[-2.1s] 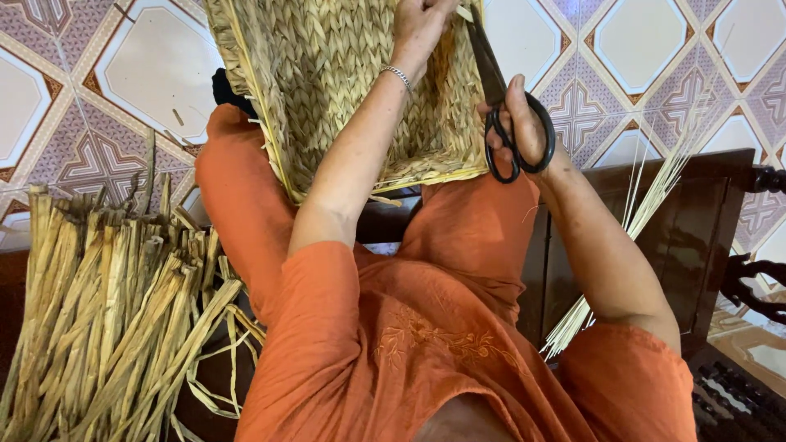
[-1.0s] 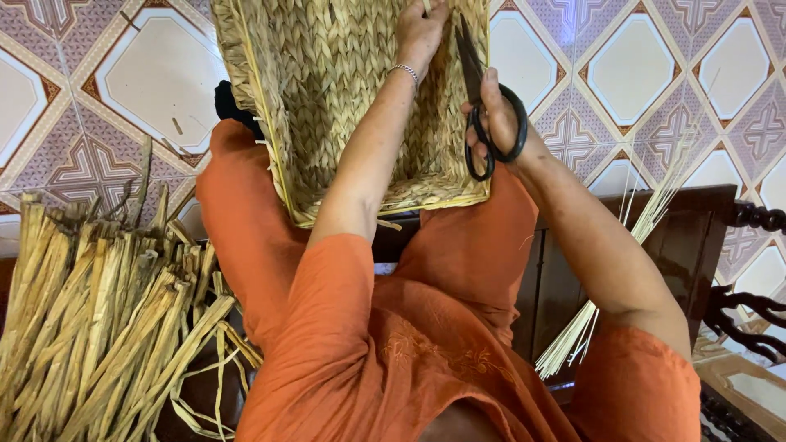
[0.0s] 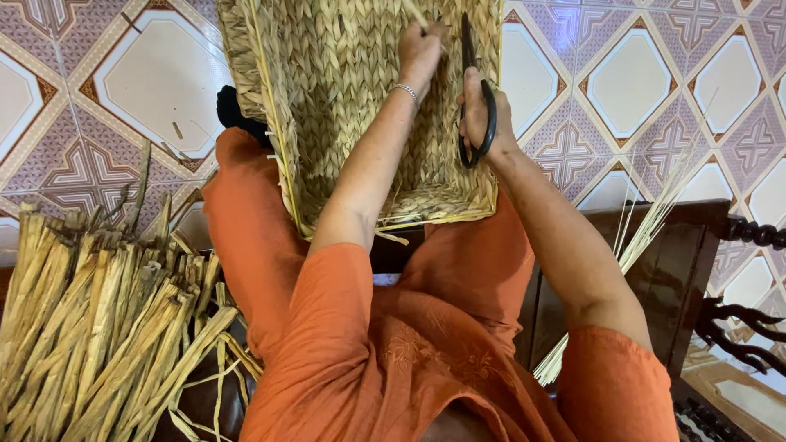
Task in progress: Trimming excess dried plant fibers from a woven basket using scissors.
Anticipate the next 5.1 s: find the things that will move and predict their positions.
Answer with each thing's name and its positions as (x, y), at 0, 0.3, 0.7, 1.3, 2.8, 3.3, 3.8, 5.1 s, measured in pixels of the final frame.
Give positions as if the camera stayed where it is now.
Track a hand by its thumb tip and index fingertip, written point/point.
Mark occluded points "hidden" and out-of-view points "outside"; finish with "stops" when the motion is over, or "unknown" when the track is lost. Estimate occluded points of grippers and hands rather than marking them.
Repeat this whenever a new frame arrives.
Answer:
large black scissors: (474, 91) (459, 91) (450, 68) (449, 53) (449, 131) (415, 125) (363, 111) (337, 93)
rectangular woven basket: (371, 98) (371, 98) (371, 98) (371, 98) (371, 98) (393, 105) (424, 115) (427, 124)
left hand: (442, 27)/(443, 29) (422, 26)/(421, 18) (441, 7)/(438, 9) outside (399, 24)/(392, 26) unknown
right hand: (471, 69)/(460, 105) (462, 70)/(443, 101) (454, 39)/(438, 67) (449, 26)/(438, 61) (460, 110)/(426, 136) (418, 103)/(395, 128) (363, 99)/(348, 115) (336, 81)/(324, 103)

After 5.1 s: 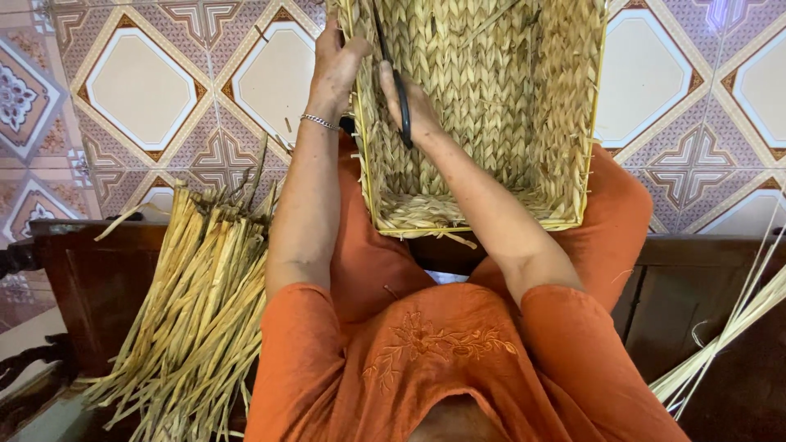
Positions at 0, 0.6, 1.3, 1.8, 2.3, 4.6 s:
large black scissors: (393, 76) (386, 72) (386, 63) (422, 75) (426, 116) (421, 131)
left hand: (371, 52)/(339, 10) (375, 65)/(339, 26) (375, 68)/(336, 28) (372, 43)/(335, 8) (366, 42)/(356, 26) unknown
right hand: (387, 63)/(385, 87) (380, 59)/(377, 76) (381, 49)/(379, 79) (418, 43)/(405, 70) (415, 88)/(412, 129) (407, 113)/(416, 147)

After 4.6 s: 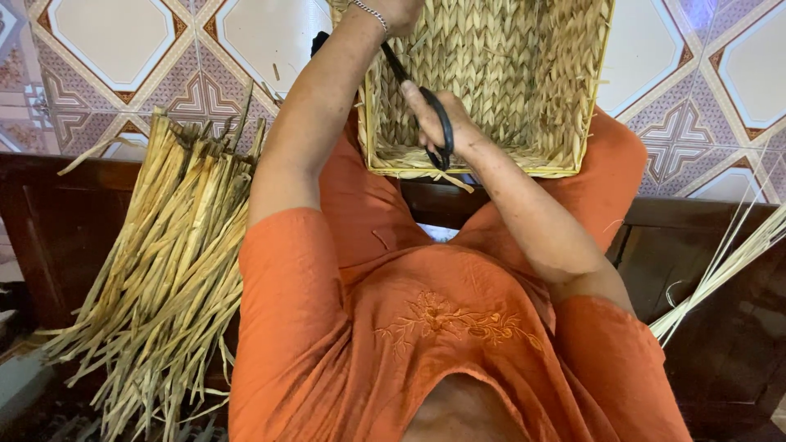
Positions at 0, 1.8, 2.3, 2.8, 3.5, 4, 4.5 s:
large black scissors: (420, 103) (431, 119) (436, 137) (547, 104) (551, 118) (555, 133) (541, 162)
right hand: (407, 82)/(412, 121) (421, 122)/(439, 149) (427, 138)/(444, 159) (532, 102)/(537, 125) (540, 117)/(543, 139) (537, 156)/(559, 120) (525, 189)/(544, 150)

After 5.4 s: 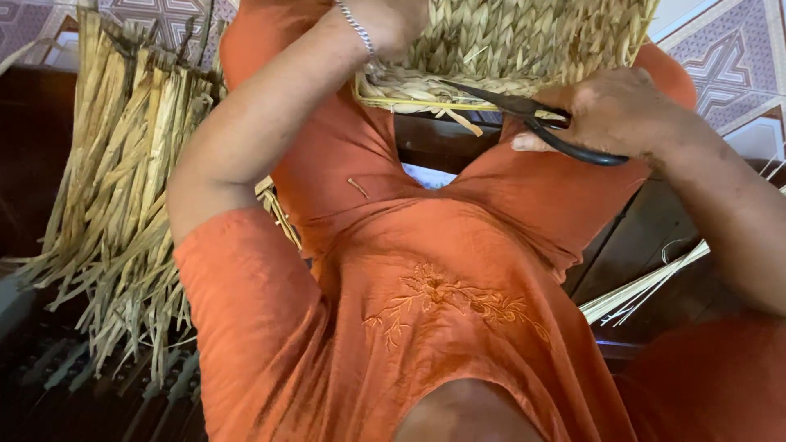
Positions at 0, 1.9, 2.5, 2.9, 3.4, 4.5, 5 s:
large black scissors: (538, 117) (505, 99) outside outside outside outside outside
left hand: (400, 20)/(396, 17) (441, 4)/outside (495, 14)/(476, 10) outside outside outside outside
right hand: (523, 151)/(544, 99) (491, 111)/(515, 113) outside outside outside outside unknown

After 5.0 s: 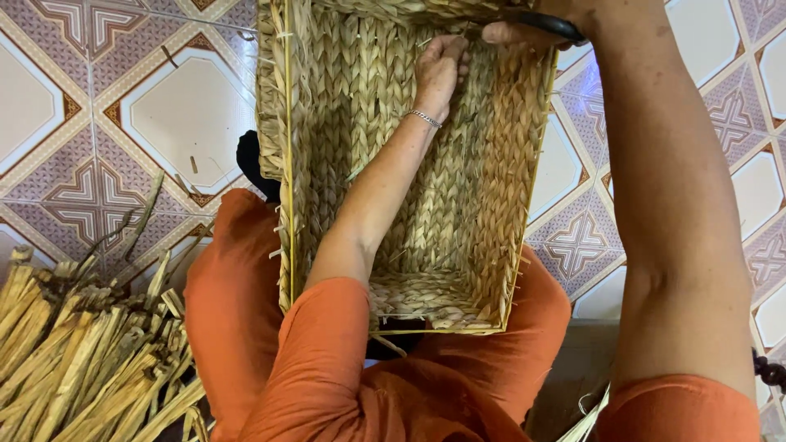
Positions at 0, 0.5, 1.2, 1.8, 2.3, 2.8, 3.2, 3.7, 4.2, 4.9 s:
large black scissors: (523, 31) (508, 35) (442, 63) (427, 64) (416, 75) (496, 114) (602, 155) (558, 167) (563, 153) (589, 167)
rectangular woven basket: (408, 160) (408, 160) (408, 160) (408, 160) (408, 160) (408, 160) (408, 160) (408, 160) (456, 110) (472, 123)
left hand: (464, 42)/(467, 42) (443, 56)/(448, 55) (359, 34)/(347, 24) (370, 45)/(369, 44) (365, 53)/(365, 42) (396, 68)/(399, 57) (433, 193)/(434, 178) (253, 84)/(261, 85) (314, 84)/(331, 78) (286, 80)/(303, 77)

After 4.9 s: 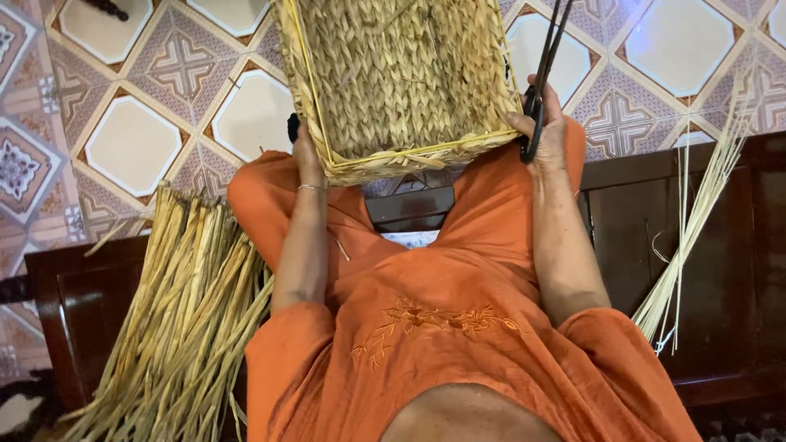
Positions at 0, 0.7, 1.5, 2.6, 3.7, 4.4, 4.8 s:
large black scissors: (542, 86) (455, 88) (475, 136) (453, 124) (443, 91) (438, 62) (434, 33)
rectangular woven basket: (399, 81) (318, 105) (324, 108) (330, 96) (329, 89) (322, 79) (314, 62)
left hand: (304, 119)/(319, 116) (272, 144)/(238, 143) (316, 131)/(271, 106) (328, 140)/(279, 112) (332, 143)/(282, 114) (332, 144)/(280, 115) (337, 150)/(287, 119)
right hand: (507, 119)/(531, 79) (441, 116)/(454, 88) (484, 145)/(464, 125) (448, 127)/(459, 149) (440, 98)/(448, 118) (434, 62)/(436, 79) (429, 22)/(434, 58)

